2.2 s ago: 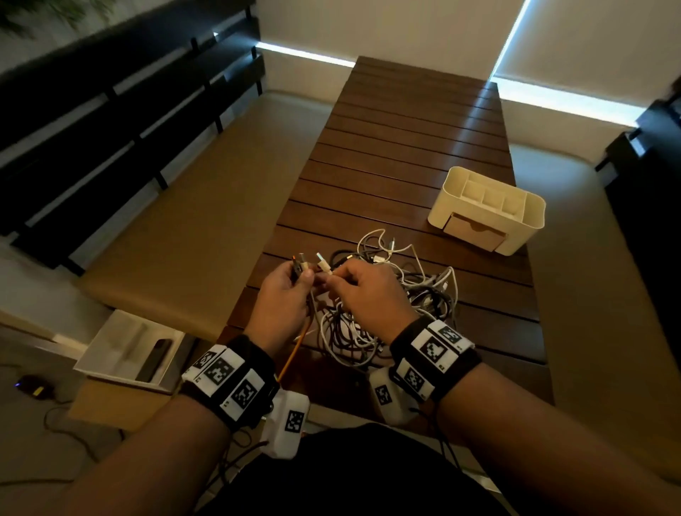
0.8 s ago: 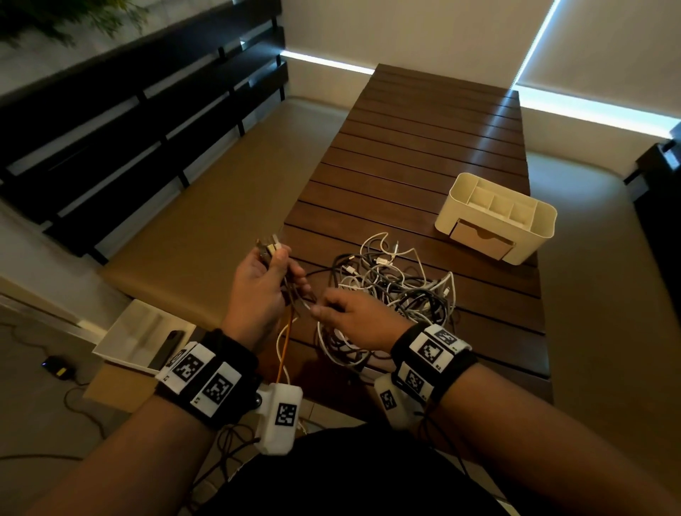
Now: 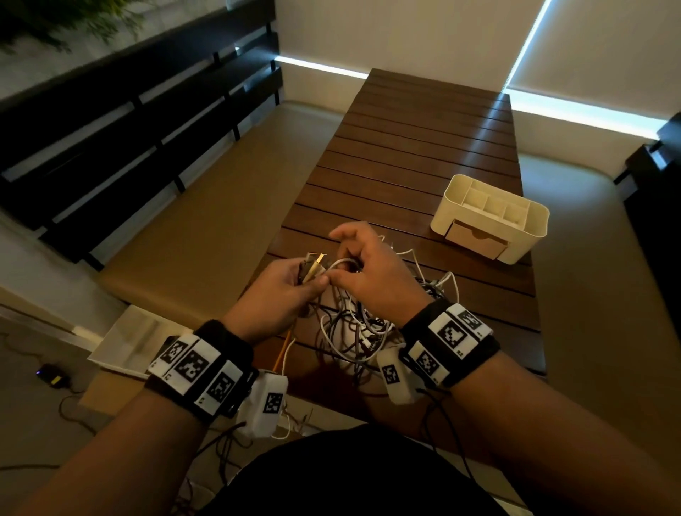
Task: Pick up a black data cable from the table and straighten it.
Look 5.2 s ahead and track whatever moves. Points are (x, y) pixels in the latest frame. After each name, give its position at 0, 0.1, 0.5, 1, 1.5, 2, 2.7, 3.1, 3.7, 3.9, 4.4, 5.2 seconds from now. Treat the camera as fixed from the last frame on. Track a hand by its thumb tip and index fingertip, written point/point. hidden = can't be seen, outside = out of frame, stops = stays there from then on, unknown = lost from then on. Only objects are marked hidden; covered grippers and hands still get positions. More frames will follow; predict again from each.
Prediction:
bundle of data cables: (312, 269) (310, 268) (269, 246) (250, 237) (261, 250) (296, 257) (288, 269) (300, 250) (279, 245) (316, 261) (278, 225) (298, 232)
white data cable: (340, 262) (341, 264) (314, 274) (302, 262) (294, 296) (291, 308) (314, 285) (324, 254) (312, 302) (342, 261) (328, 234) (337, 246)
left hand: (327, 277)/(319, 289) (328, 278)/(319, 290) (283, 253)/(284, 269) (273, 241)/(273, 260) (277, 252)/(285, 267) (316, 264)/(308, 278) (300, 272)/(303, 277) (319, 253)/(309, 270) (298, 249)/(297, 245) (332, 266)/(321, 283) (295, 227)/(298, 245) (315, 232)/(312, 252)
right hand: (327, 272)/(330, 238) (326, 272)/(329, 250) (357, 277)/(353, 282) (321, 292)/(325, 310) (334, 264)/(327, 269) (328, 264)/(326, 270) (335, 268)/(336, 275) (333, 251)/(333, 263) (350, 266)/(355, 272) (333, 262)/(335, 268) (357, 269)/(359, 285) (352, 277)/(357, 277)

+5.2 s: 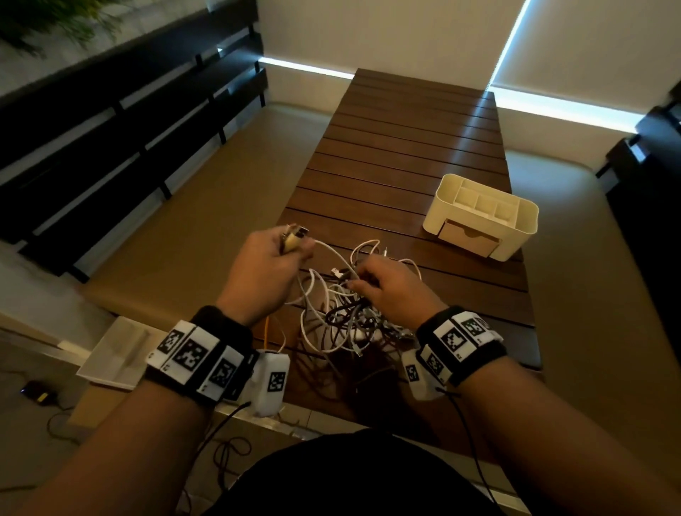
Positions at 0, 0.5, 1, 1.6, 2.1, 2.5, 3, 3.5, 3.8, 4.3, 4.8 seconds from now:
bundle of data cables: (293, 239) (274, 244) (305, 250) (273, 239) (255, 209) (280, 240) (209, 227) (230, 288) (233, 279) (239, 299) (244, 292)
white data cable: (333, 252) (317, 240) (336, 255) (300, 264) (317, 217) (315, 253) (285, 325) (287, 385) (286, 409) (286, 377) (278, 393)
left hand: (310, 239)/(308, 260) (292, 250)/(288, 264) (318, 252)/(318, 266) (290, 243)/(297, 244) (276, 207)/(276, 228) (299, 247)/(286, 269) (231, 230)/(239, 242) (249, 295)/(238, 311) (255, 287)/(246, 300) (260, 306)/(243, 321) (265, 297)/(255, 311)
right hand: (349, 282)/(353, 282) (371, 247)/(362, 245) (345, 278)/(347, 274) (356, 266)/(351, 264) (366, 298)/(362, 283) (341, 249)/(338, 227) (307, 312)/(308, 324) (308, 349)/(303, 335) (307, 396)/(296, 403) (331, 332)/(333, 320) (313, 368)/(304, 347)

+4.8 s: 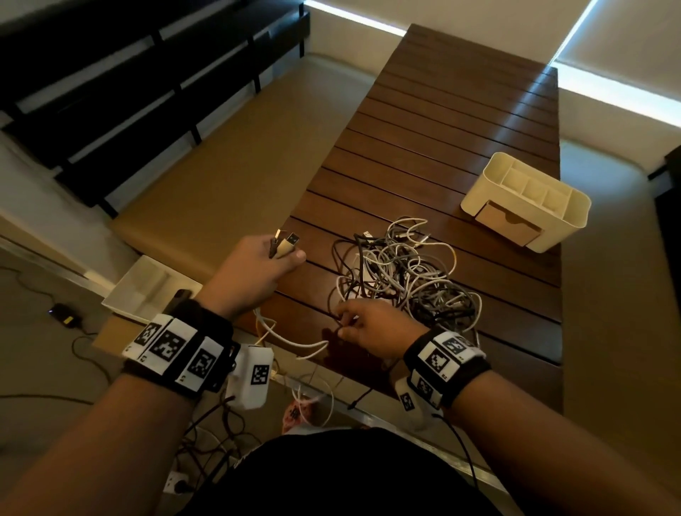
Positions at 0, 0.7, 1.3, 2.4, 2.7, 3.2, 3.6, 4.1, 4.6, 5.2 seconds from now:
bundle of data cables: (283, 245) (287, 242) (289, 229) (329, 220) (326, 218) (325, 213) (328, 211) (350, 199) (357, 207) (369, 208)
white data cable: (306, 347) (306, 315) (312, 308) (324, 296) (323, 295) (324, 290) (326, 287) (342, 285) (335, 296) (346, 297)
white data cable: hidden hidden hidden (370, 236) (370, 236) (370, 236) (376, 223) (405, 184) (390, 213) (384, 218)
left hand: (304, 253)/(291, 265) (295, 239)/(307, 250) (297, 227)/(307, 237) (337, 215)/(339, 235) (317, 217)/(336, 225) (325, 214)/(336, 220) (332, 214)/(343, 219) (355, 203)/(367, 205) (361, 212)/(376, 212) (376, 214)/(385, 218)
right hand: (338, 329)/(331, 308) (372, 272)/(375, 264) (365, 241)/(365, 246) (393, 235)/(390, 231) (388, 245)/(384, 244) (369, 239)/(378, 244) (375, 225)/(378, 228) (412, 166)/(409, 165) (392, 209)/(388, 205) (387, 211)/(387, 212)

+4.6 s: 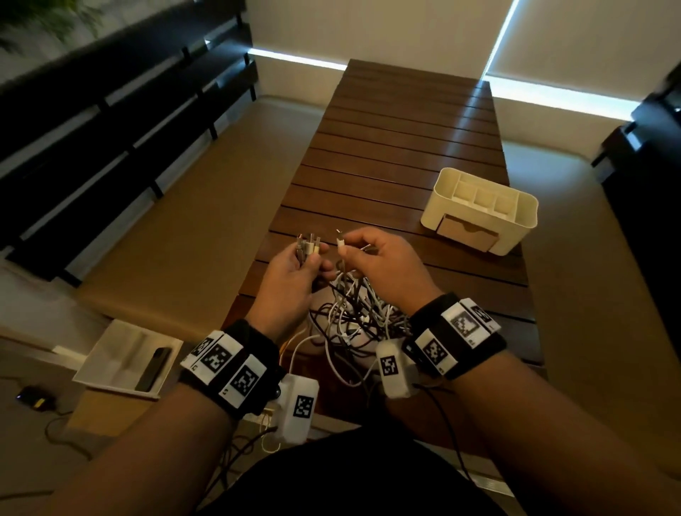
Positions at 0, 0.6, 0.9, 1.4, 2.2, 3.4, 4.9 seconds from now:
bundle of data cables: (309, 248) (320, 248) (330, 245) (308, 236) (280, 213) (312, 255) (289, 250)
white data cable: (300, 342) (311, 340) (307, 342) (309, 341) (302, 329) (316, 365) (306, 343)
white data cable: (342, 249) (335, 256) (339, 255) (326, 286) (314, 288) (338, 283) (334, 255)
left hand: (313, 252)/(328, 250) (328, 252)/(338, 254) (337, 247)/(348, 248) (320, 238)/(329, 243) (293, 213)/(307, 217) (338, 273)/(319, 283) (314, 251)/(308, 251)
right hand: (343, 245)/(339, 241) (337, 248)/(337, 249) (344, 247)/(339, 250) (347, 245)/(343, 234) (383, 278)/(401, 241) (334, 269)/(345, 270) (365, 273)/(364, 277)

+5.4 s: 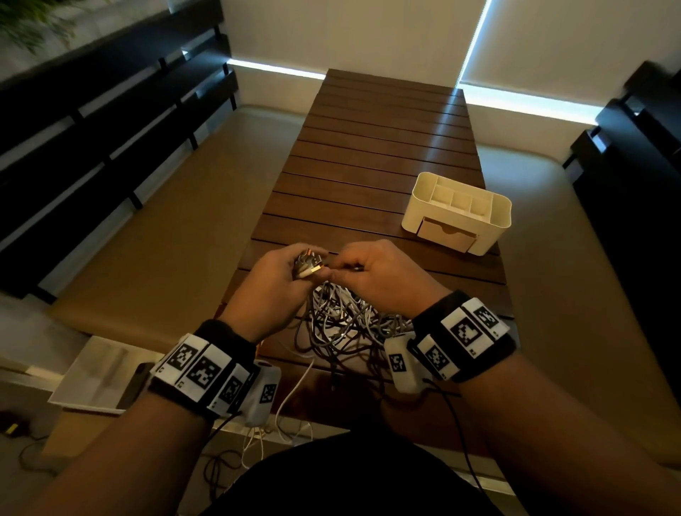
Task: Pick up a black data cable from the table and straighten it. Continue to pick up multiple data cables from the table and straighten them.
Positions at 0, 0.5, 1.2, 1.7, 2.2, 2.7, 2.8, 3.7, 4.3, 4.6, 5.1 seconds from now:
bundle of data cables: (309, 265) (269, 256) (247, 228) (283, 252) (245, 222) (318, 254) (319, 254) (308, 248) (286, 248) (280, 259) (280, 277)
white data cable: (303, 375) (288, 345) (296, 341) (293, 364) (283, 334) (299, 363) (301, 360) (300, 368) (295, 366) (296, 377) (285, 391)
white data cable: (328, 272) (320, 267) (309, 236) (313, 291) (312, 236) (334, 256) (337, 252) (334, 249) (335, 247) (294, 315) (313, 359)
left hand: (329, 270)/(330, 259) (289, 259)/(288, 265) (272, 226)/(273, 242) (303, 254)/(307, 244) (269, 220)/(263, 240) (335, 257)/(337, 256) (339, 257)/(333, 266) (333, 249)/(318, 270) (309, 248)/(293, 272) (306, 260)/(289, 277) (305, 279)/(285, 293)
right hand: (325, 271)/(328, 277) (359, 252)/(355, 262) (348, 260)/(349, 278) (336, 264)/(337, 271) (359, 256)/(357, 270) (343, 253)/(340, 263) (345, 249)/(341, 257) (344, 244)/(340, 252) (360, 264)/(357, 274) (361, 330)/(366, 335) (356, 351)/(365, 351)

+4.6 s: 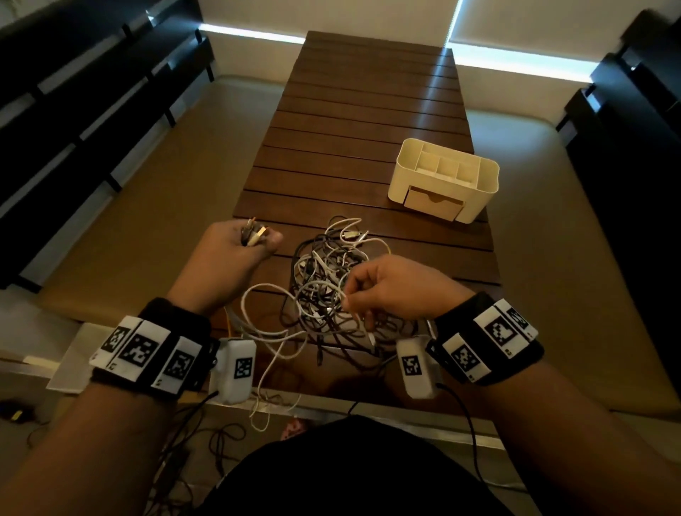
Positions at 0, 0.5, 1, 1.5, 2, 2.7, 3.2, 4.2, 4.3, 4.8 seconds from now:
bundle of data cables: (253, 233) (256, 252) (237, 259) (230, 260) (210, 249) (215, 260) (210, 257) (221, 261) (223, 262) (211, 264)
white data cable: (277, 351) (267, 365) (258, 375) (256, 374) (248, 371) (246, 380) (239, 379) (248, 377) (248, 378) (241, 379)
white data cable: (271, 289) (294, 332) (297, 332) (292, 322) (296, 336) (285, 331) (279, 371) (285, 386) (285, 388) (280, 388)
left hand: (280, 232)/(265, 251) (281, 252)/(263, 268) (263, 259)/(248, 277) (254, 259)/(239, 277) (237, 248)/(226, 264) (242, 260)/(233, 275) (238, 257)/(234, 271) (248, 260)/(237, 278) (249, 262)/(238, 279) (238, 263)/(232, 278)
right hand: (341, 301)/(346, 306) (339, 322)/(348, 322) (327, 346)/(332, 333) (330, 322)/(329, 328) (333, 376)/(339, 380) (304, 329)/(306, 332) (299, 376)/(295, 368) (346, 401)/(341, 388) (349, 402)/(345, 397) (357, 372)/(356, 372)

